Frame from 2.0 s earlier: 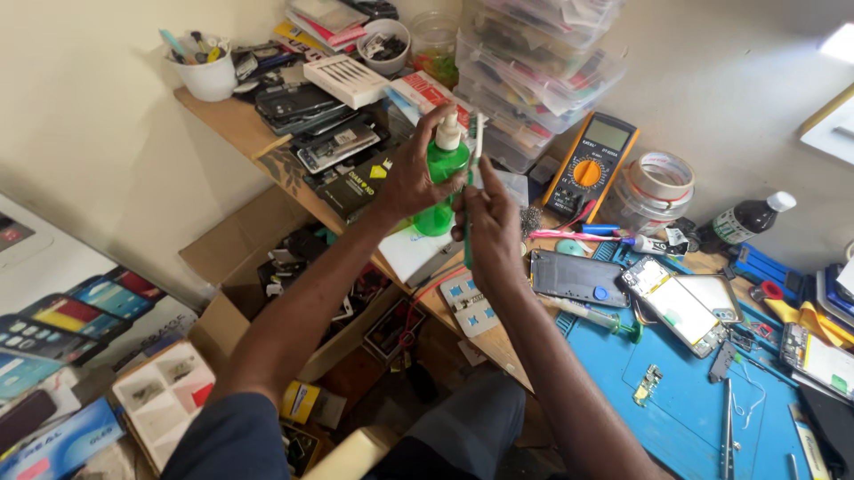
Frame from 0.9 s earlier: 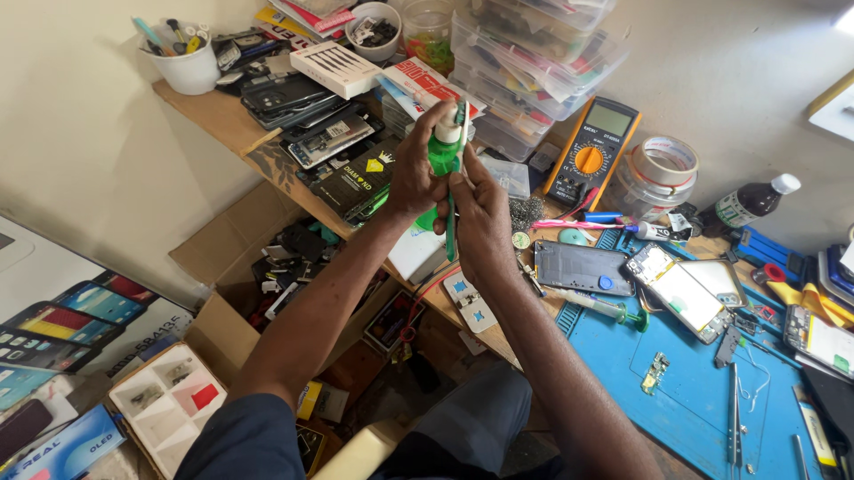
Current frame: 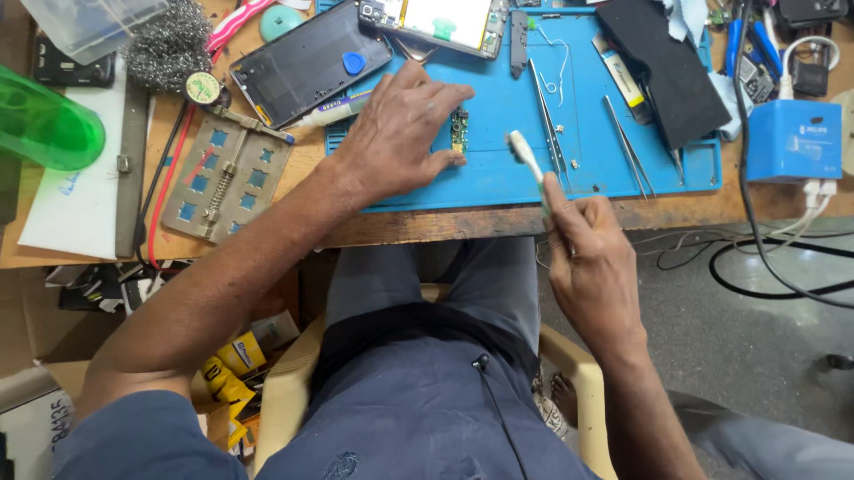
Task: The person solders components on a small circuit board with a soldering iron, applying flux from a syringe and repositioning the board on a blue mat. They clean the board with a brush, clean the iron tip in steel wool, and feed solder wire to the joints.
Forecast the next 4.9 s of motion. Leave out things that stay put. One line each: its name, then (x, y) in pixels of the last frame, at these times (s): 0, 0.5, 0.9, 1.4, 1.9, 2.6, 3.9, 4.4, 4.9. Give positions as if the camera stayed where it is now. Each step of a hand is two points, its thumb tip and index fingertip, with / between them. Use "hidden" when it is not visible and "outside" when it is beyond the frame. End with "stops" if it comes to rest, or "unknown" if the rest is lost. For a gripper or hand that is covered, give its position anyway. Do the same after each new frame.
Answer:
green and white toothbrush: (544, 187) (507, 151) (507, 142) (507, 134) (525, 135) (601, 129) stops
thin dark metal tweezers: (628, 147) (628, 147) (628, 147) (628, 147) (628, 147) hidden (668, 144) (688, 134) (682, 149)
long silver tweezers: (547, 120) (547, 120) (547, 120) (543, 77) (545, 105) stops
left hand: (461, 160)/(467, 80) (462, 167)/(458, 49) (461, 164)/(457, 46) (460, 163)/(457, 46) (463, 167)/(457, 50) (447, 126)/(457, 62) unknown
right hand: (545, 220)/(541, 171) (545, 193)/(504, 148) (548, 158)/(498, 134) (556, 146)/(499, 129) (572, 137)/(515, 127) (633, 136)/(637, 111) (635, 149)/(654, 124) (634, 156)/(653, 135) (654, 159)/(672, 138)

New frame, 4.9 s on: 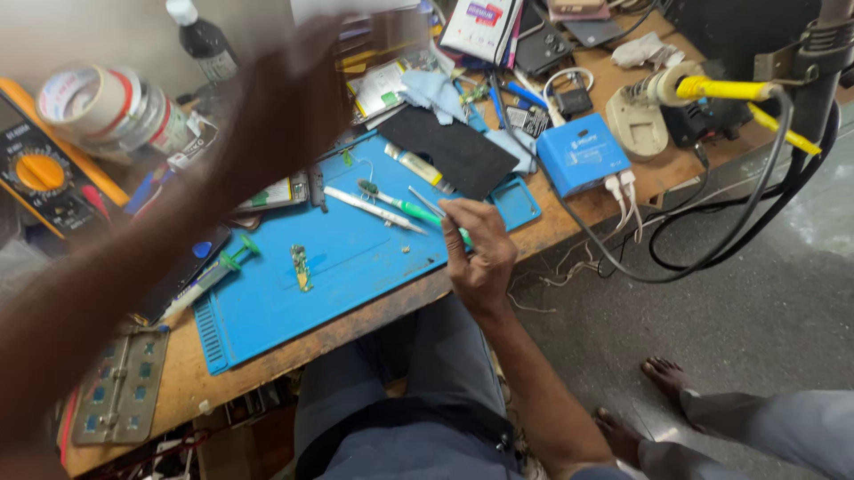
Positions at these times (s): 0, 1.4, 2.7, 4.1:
pink and white solder wick spool: hidden (269, 356) (237, 337) (247, 304)
black rectangular sheet: (448, 151) (448, 151) (404, 110) (395, 144)
small steel scissors: hidden hidden (422, 162) (481, 205)
thin dark metal tweezers: (435, 211) (434, 241) stops
left hand: (365, 82)/(368, 68) (292, 345)/(293, 343) (254, 316)/(259, 317) (262, 290)/(270, 291)
right hand: (443, 218)/(443, 199) (364, 265)/(360, 266) (412, 87)/(423, 74) (485, 204)/(494, 196)

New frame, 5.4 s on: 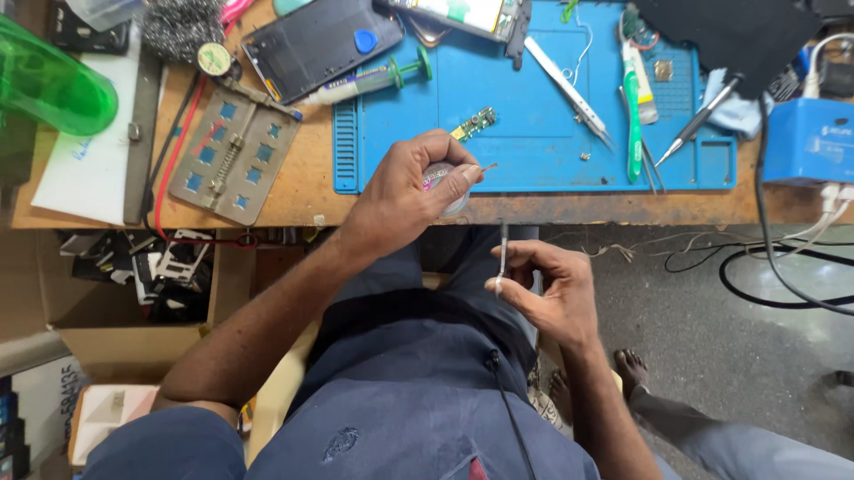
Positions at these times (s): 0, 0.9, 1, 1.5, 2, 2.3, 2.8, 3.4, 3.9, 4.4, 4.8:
pink and white solder wick spool: (444, 189) (456, 209) (458, 210) (411, 177) (369, 147) (379, 147) (396, 152) (416, 157) (368, 131) stops
small steel scissors: (502, 260) (496, 247) (498, 248) (636, 155) (618, 137) stops
flux syringe with green plunger: (367, 83) (367, 83) (367, 83) (367, 83) (367, 83) (367, 83) (367, 69) (659, 107) (683, 134) (713, 166) (478, 354)
left hand: (477, 175)/(472, 179) (492, 208)/(490, 210) (495, 209)/(491, 214) (436, 174)/(442, 152) (403, 172)/(392, 110) (408, 166)/(378, 105) (375, 114)/(356, 60) (426, 189)/(407, 134) (206, 449)/(253, 388) (396, 323)/(405, 317) (411, 312)/(416, 305)
right hand: (491, 285)/(499, 256) (485, 282)/(491, 254) (486, 283)/(492, 257) (626, 172)/(645, 150) (646, 99)/(654, 84) (469, 84)/(460, 63) (387, 87)/(371, 42) (710, 128)/(708, 83) (721, 130)/(789, 106) (735, 157)/(838, 125) (471, 376)/(450, 347)

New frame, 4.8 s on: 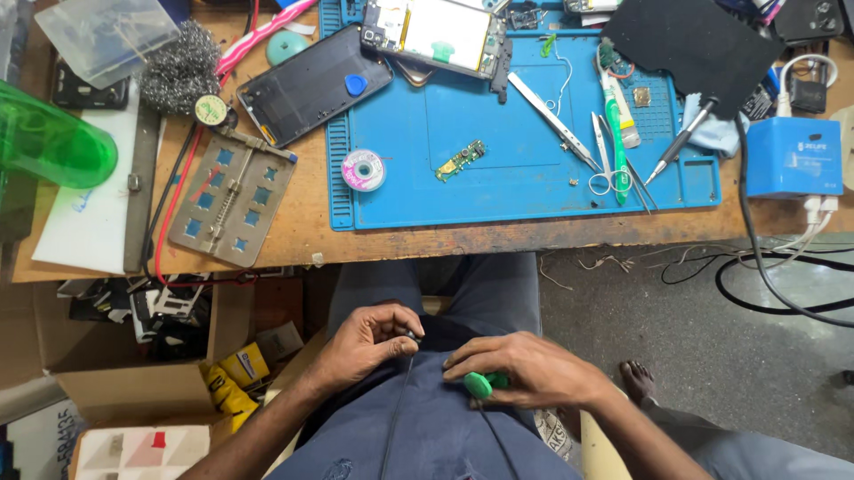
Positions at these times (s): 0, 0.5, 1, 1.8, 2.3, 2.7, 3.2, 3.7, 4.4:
small circuit board: (460, 160) (460, 160) (460, 160) (466, 152) (467, 142) stops
flux syringe with green plunger: (483, 383) (480, 330) (721, 234) (590, 112) (560, 98) stops
left hand: (413, 343)/(419, 335) (436, 315)/(437, 304) (398, 272)/(386, 247) (455, 183)/(467, 125) (466, 181)/(460, 110) (464, 177)/(456, 116) stops
right hand: (477, 406)/(454, 377) (456, 333)/(460, 308) outside/(748, 259) (708, 49)/(612, 112) (651, 21)/(579, 91) (629, 22)/(561, 87) (624, 26)/(558, 92) stops

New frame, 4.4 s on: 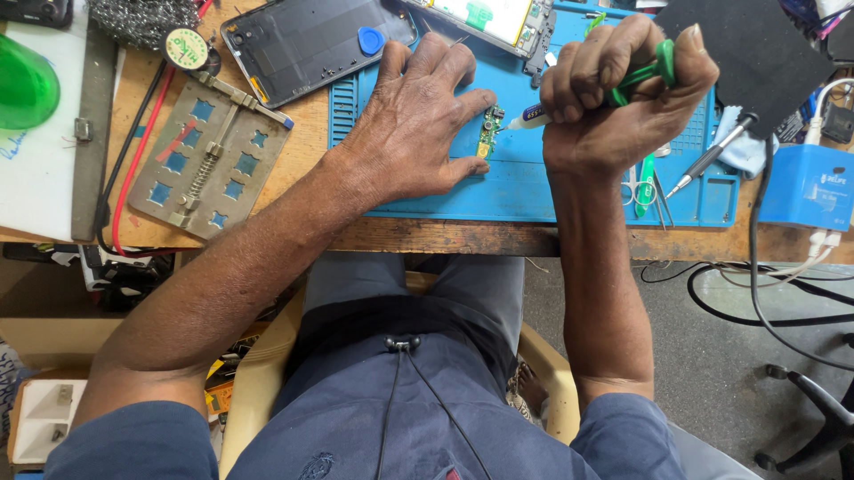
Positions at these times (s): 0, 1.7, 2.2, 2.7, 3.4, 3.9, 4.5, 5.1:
pink and white solder wick spool: hidden (450, 165) (501, 222) (485, 285) (472, 159) (466, 152) (417, 157) (419, 170)
flux syringe with green plunger: (594, 97) (656, 75) stops
yellow soldering iron: hidden hidden (620, 223) (579, 248) (717, 237) (740, 185) (733, 244) (728, 246)
left hand: (483, 172)/(480, 102) (464, 189)/(466, 155) (511, 265)/(524, 200) (478, 319)/(513, 262) (463, 162)/(479, 156) (452, 157)/(476, 143) (407, 173)/(420, 148) (296, 152)/(289, 98)
right hand: (706, 38)/(614, 94) (849, 202)/(838, 201) (587, 256)/(608, 236) (559, 268)/(584, 266) (737, 253)/(758, 247) (788, 202)/(771, 185) (769, 240)/(742, 245) (761, 243)/(733, 237)

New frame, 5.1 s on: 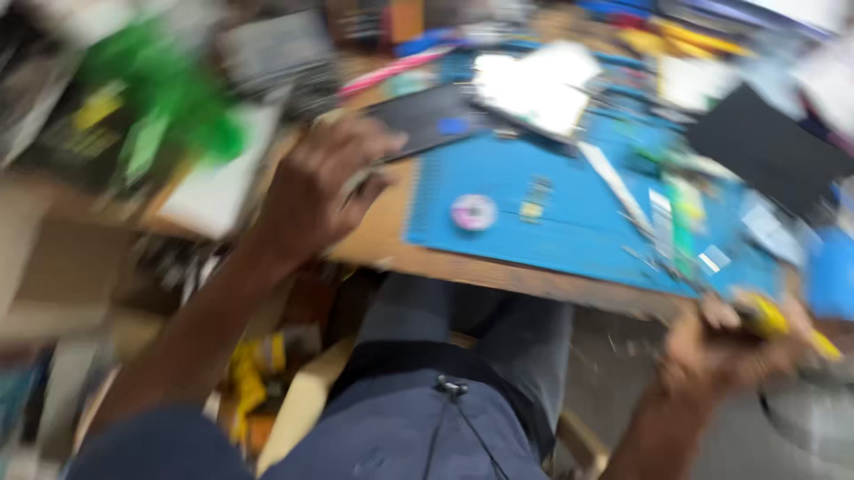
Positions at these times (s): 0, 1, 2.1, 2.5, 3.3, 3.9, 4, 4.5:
yellow soldering iron: (771, 320) (642, 266) hidden (556, 275) (523, 305) (525, 274) (548, 279) (482, 317)
steel wool ball: (310, 91) (395, 172) (309, 51) (412, 195) (409, 205) stops
left hand: (387, 185)/(391, 147) (369, 215)/(372, 197) (292, 87)/(280, 67) (366, 209)/(382, 200) (380, 213)/(382, 185) (385, 229)/(382, 201) stops
right hand: (805, 319)/(775, 312) (645, 263)/(640, 257) unknown

